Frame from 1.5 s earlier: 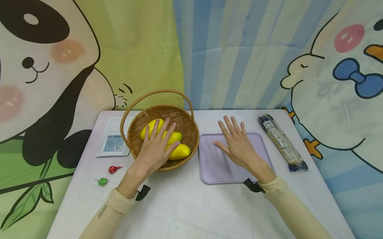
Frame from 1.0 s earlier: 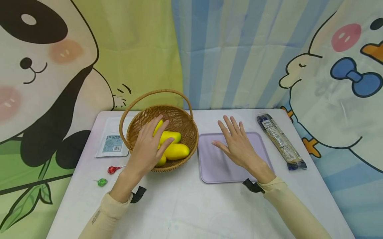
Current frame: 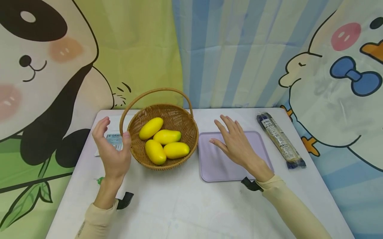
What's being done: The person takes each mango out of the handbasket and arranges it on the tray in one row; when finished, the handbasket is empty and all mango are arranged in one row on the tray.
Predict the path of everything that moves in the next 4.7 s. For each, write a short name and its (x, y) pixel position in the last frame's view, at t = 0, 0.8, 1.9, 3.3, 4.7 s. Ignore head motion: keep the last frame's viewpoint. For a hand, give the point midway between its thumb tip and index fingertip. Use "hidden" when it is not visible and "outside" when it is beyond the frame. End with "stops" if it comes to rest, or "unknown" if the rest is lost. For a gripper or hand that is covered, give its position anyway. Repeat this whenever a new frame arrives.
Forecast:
yellow mango: (176, 150) (176, 150) (176, 150) (171, 150) (171, 135)
left hand: (114, 127) (126, 126) stops
right hand: (212, 131) (207, 130) (170, 132) (166, 154) (166, 133)

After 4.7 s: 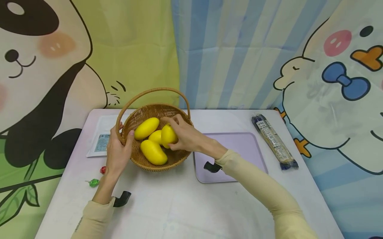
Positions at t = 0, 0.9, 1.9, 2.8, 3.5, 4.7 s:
yellow mango: (169, 136) (184, 127) (177, 142) (175, 147) (176, 149) (210, 142)
right hand: (163, 133) (184, 124) (172, 138) (174, 147) (172, 150) (209, 147)

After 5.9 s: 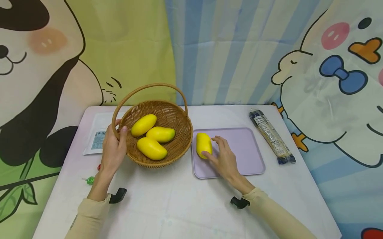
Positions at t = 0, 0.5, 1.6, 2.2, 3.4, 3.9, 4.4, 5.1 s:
yellow mango: (151, 148) (151, 148) (151, 148) (153, 149) (170, 146) (173, 147) (177, 134) (216, 125)
right hand: (206, 147) (205, 137) (146, 139) (149, 152) (169, 140) (173, 142) (180, 133) (220, 128)

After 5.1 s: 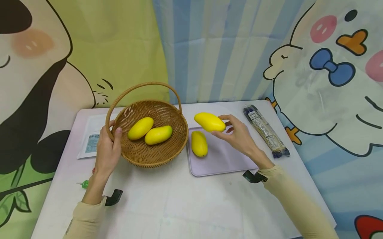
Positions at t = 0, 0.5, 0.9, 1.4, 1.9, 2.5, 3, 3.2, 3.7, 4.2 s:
yellow mango: (209, 122) (220, 134) (217, 140) (215, 141) (215, 141) (211, 139) stops
right hand: (214, 126) (222, 139) (218, 145) (214, 145) (215, 145) (214, 125) (169, 122) (159, 126) (156, 133) (155, 137)

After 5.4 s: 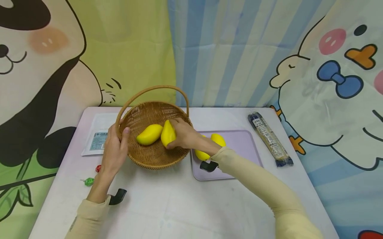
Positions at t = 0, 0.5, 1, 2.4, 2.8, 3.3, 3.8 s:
yellow mango with green tip: (168, 134) (189, 127) (227, 126) (234, 143) stops
right hand: (166, 133) (188, 126) (226, 127) (233, 144) (233, 144) (232, 138) (204, 127)

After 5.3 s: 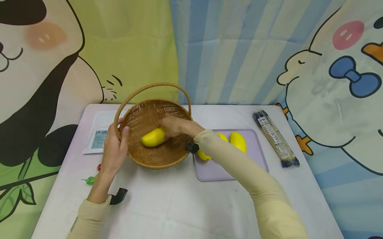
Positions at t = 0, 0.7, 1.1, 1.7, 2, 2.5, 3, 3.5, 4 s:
yellow mango: (154, 137) (159, 150) (159, 152) (167, 139) (180, 128) (225, 120) (254, 127) (257, 137) (255, 142)
right hand: (157, 134) (162, 148) (159, 150) (166, 139) (181, 128) (225, 121) (256, 126) (258, 136) (256, 141)

